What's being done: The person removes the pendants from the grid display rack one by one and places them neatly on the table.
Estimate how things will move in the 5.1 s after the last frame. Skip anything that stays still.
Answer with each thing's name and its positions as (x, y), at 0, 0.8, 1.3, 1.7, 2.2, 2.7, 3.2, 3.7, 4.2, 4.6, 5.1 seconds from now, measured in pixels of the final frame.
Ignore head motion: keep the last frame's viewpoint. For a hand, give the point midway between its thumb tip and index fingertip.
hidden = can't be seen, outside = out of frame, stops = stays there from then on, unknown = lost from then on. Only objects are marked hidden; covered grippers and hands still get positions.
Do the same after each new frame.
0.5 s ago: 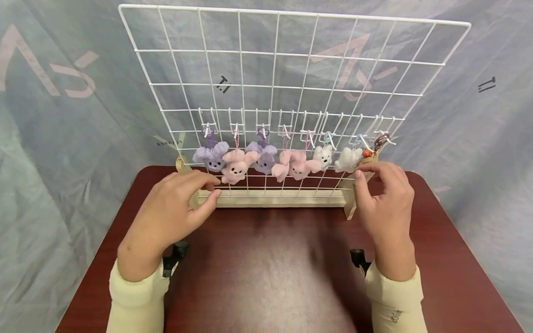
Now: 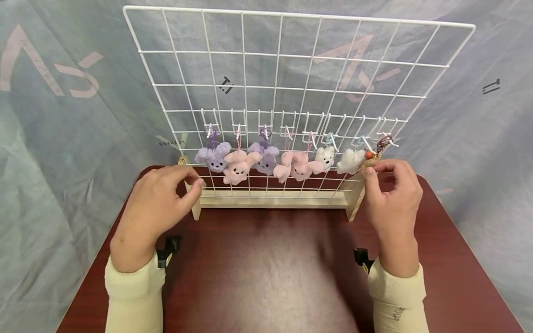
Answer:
brown capybara plush keychain: (369, 164) (369, 164) (369, 164) (368, 168) (369, 167) (372, 171) (376, 176) (372, 184) (358, 194) (356, 210) (351, 224)
left hand: (196, 182) (177, 152) (179, 144) (187, 149) (188, 157) stops
right hand: (375, 168) (390, 154) (380, 150) (372, 151) (374, 153) (379, 159) (383, 161) (379, 168) (358, 182) (347, 188) (337, 207)

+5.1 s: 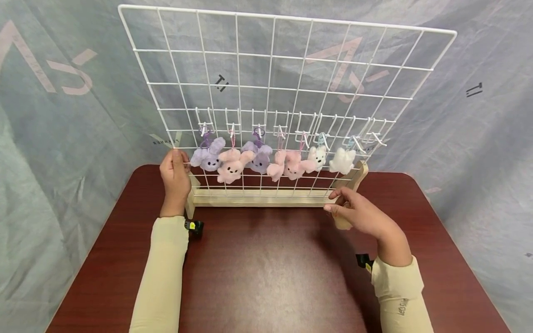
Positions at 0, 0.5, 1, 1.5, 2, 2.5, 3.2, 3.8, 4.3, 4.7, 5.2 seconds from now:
brown capybara plush keychain: (342, 221) (348, 236) (340, 223) hidden hidden hidden (335, 243) stops
right hand: (329, 205) (336, 225) (337, 225) (335, 228) (329, 236) (326, 246) (333, 204) (344, 184) (347, 166) (338, 160) (336, 158)

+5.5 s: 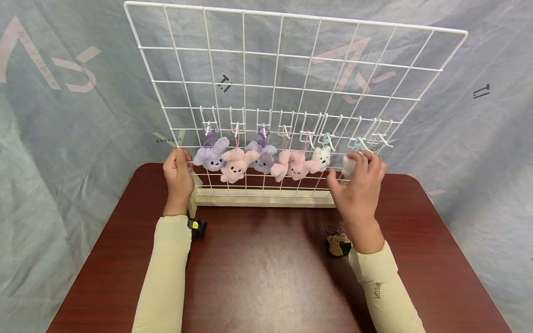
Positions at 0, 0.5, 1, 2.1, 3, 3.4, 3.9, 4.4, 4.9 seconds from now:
white bear plush keychain: (349, 164) (350, 164) (348, 166) (346, 174) (323, 191) (321, 193) (318, 198) (316, 209) (317, 223)
right hand: (344, 162) (352, 163) (359, 160) (357, 169) (328, 189) (326, 190) (324, 192) (319, 203) (319, 216)

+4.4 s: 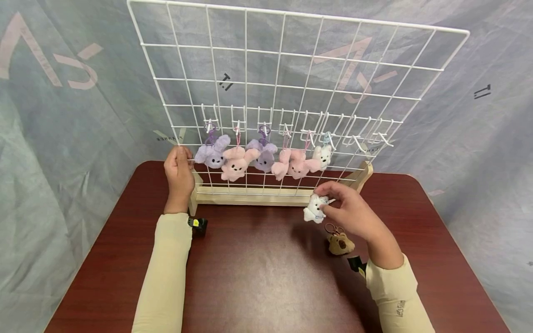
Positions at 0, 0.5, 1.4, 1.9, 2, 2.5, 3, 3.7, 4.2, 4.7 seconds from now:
white bear plush keychain: (316, 208) (317, 222) (319, 239) stops
right hand: (319, 202) (319, 215) (319, 232) (319, 234) (319, 235) (317, 233) (317, 232) (318, 232) (313, 216) (317, 179)

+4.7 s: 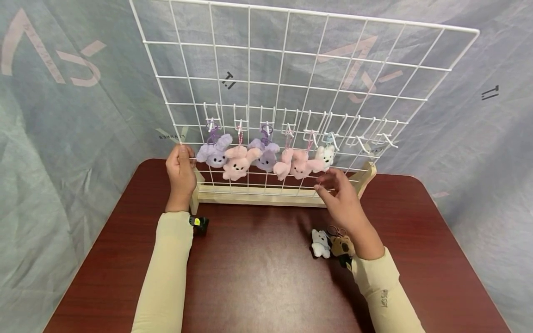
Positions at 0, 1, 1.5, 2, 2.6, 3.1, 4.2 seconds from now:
white bear plush keychain: (325, 156) (325, 156) (325, 159) (326, 162) (328, 164) (329, 165) (329, 169)
right hand: (319, 180) (324, 170) (324, 165) (327, 169) (329, 167) (332, 169) (339, 164)

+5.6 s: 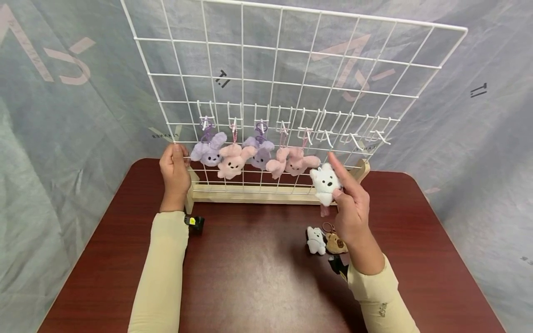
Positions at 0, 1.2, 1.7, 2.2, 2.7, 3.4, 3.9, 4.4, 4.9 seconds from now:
white bear plush keychain: (326, 183) (300, 194) (294, 202) (294, 208) (295, 214) (297, 214) (296, 220) (295, 233) (296, 237)
right hand: (333, 174) (310, 197) (304, 212) (302, 214) (296, 208) (299, 211) (302, 215) (302, 226) (303, 229)

